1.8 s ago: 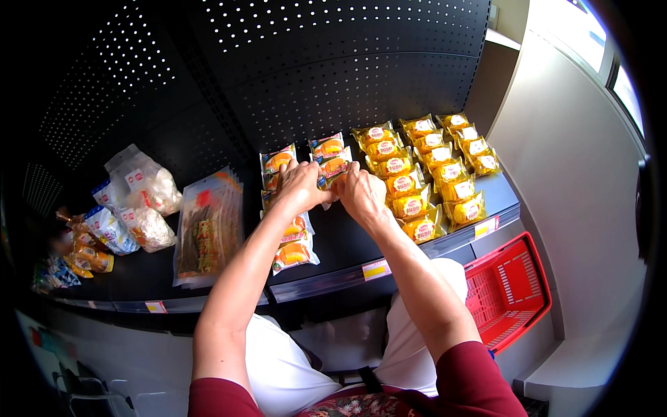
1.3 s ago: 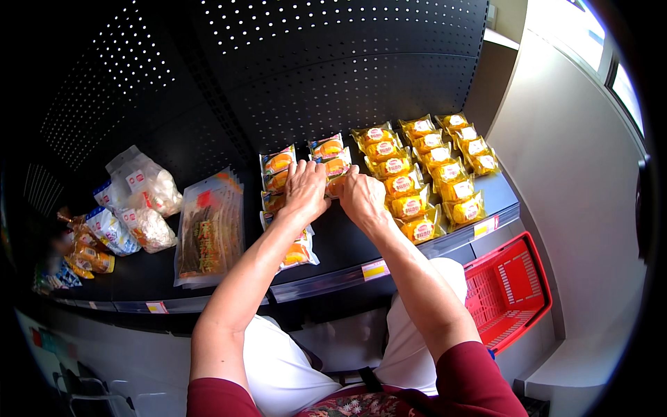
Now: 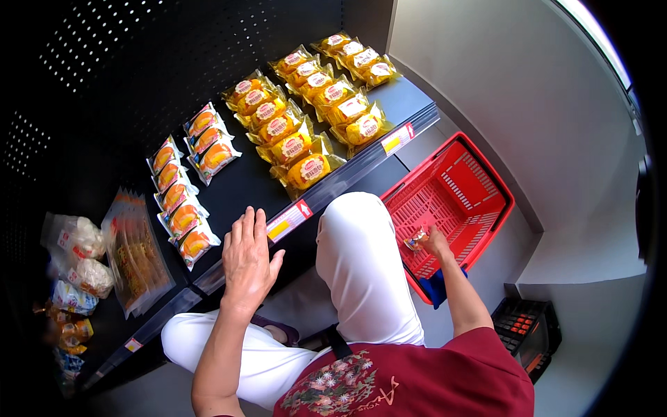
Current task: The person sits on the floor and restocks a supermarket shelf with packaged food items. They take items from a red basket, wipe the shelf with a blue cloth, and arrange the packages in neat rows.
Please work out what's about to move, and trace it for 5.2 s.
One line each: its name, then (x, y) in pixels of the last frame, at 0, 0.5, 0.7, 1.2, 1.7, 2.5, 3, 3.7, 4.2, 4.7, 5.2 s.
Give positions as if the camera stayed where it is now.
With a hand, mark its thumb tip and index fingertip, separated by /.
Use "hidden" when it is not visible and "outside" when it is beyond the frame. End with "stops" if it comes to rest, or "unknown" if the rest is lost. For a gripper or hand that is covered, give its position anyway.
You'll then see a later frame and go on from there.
white and orange bread packet: (416, 241) (423, 226) (426, 217) (440, 182) (264, 212) (242, 214) (237, 177) (238, 172) (233, 175) (237, 170) (239, 168)
left hand: (279, 252)/(262, 211) (287, 254)/(264, 211) (289, 253)/(267, 210) (286, 242)/(267, 209) (275, 247)/(280, 219) (223, 223)/(217, 215) (222, 195)/(219, 187) (237, 186)/(222, 176) (209, 172)/(198, 150) (221, 164)/(212, 141) (227, 163)/(219, 143)
right hand: (419, 239)/(432, 226) (409, 244)/(419, 226) (409, 235)/(415, 225) (456, 193)/(438, 167) (274, 249)/(258, 190) (257, 200)/(262, 188) (253, 173)/(260, 169) (255, 174)/(255, 168) (253, 189)/(239, 175) (250, 201)/(232, 183) (255, 198)/(237, 182)

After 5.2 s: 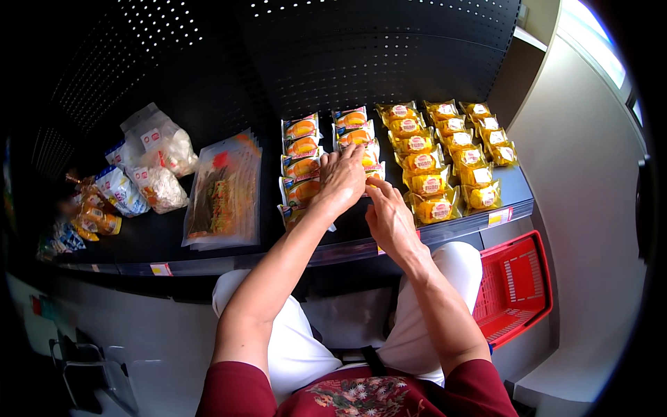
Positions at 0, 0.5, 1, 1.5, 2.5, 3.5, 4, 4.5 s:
red shopping basket: (508, 289) (508, 289) (508, 289) (508, 289) (514, 285) (519, 284) (517, 281) (523, 286)
left hand: (360, 167)/(357, 146) (358, 203)/(353, 177) (372, 264)/(372, 243) (372, 270)/(370, 248) (352, 256)/(355, 236) (388, 307)/(391, 301) (389, 340)/(387, 334) (386, 352)/(388, 353)
right hand: (376, 210)/(367, 188) (376, 207)/(369, 188) (431, 227)/(421, 208) (466, 316)/(461, 315) (466, 315)/(472, 309) (475, 310)/(480, 305) (475, 319)/(478, 312) (469, 318)/(490, 307)

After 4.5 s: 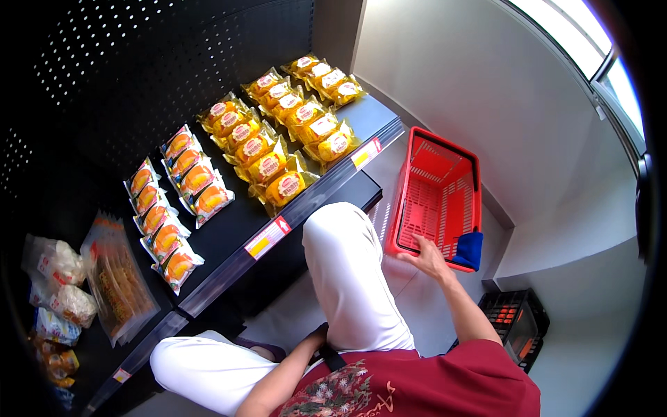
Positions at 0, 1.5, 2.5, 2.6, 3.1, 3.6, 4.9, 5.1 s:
red shopping basket: (438, 200) (445, 181) stops
yellow bread packet: (286, 188) (286, 188) (286, 188) (286, 188) (286, 188) (286, 188) (313, 166) (386, 139)
left hand: (348, 327)/(352, 326) (380, 301)/(381, 304) (387, 301)/(386, 303) (392, 296)/(391, 297) (366, 285)/(363, 282) (297, 206)/(301, 212) (283, 190)/(281, 178) (311, 172)/(311, 163)
right hand: (402, 256)/(418, 234) (423, 249)/(424, 248) (441, 253)/(443, 249) (443, 254)/(443, 251) (428, 253)/(432, 240) (423, 249)/(424, 240) (332, 177)/(331, 146) (394, 148)/(404, 124)

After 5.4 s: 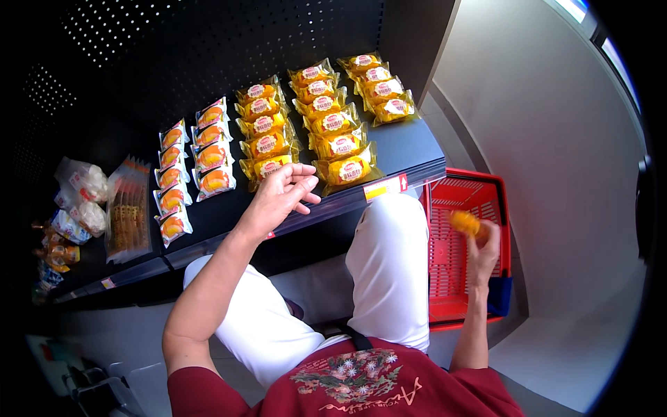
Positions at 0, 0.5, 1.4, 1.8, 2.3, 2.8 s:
yellow bread packet: (348, 170) (349, 172) (436, 174) (456, 254) hidden hidden
left hand: (313, 177)/(314, 172) (321, 177)/(316, 170) (336, 173)/(345, 163) (277, 176)/(262, 153) (266, 180)/(246, 159) (267, 175)/(258, 153)
right hand: (471, 231)/(481, 221) (445, 200)/(448, 190) (459, 175)/(461, 166) (459, 252)/(462, 249) (360, 165)/(355, 150) (296, 171)/(314, 140)

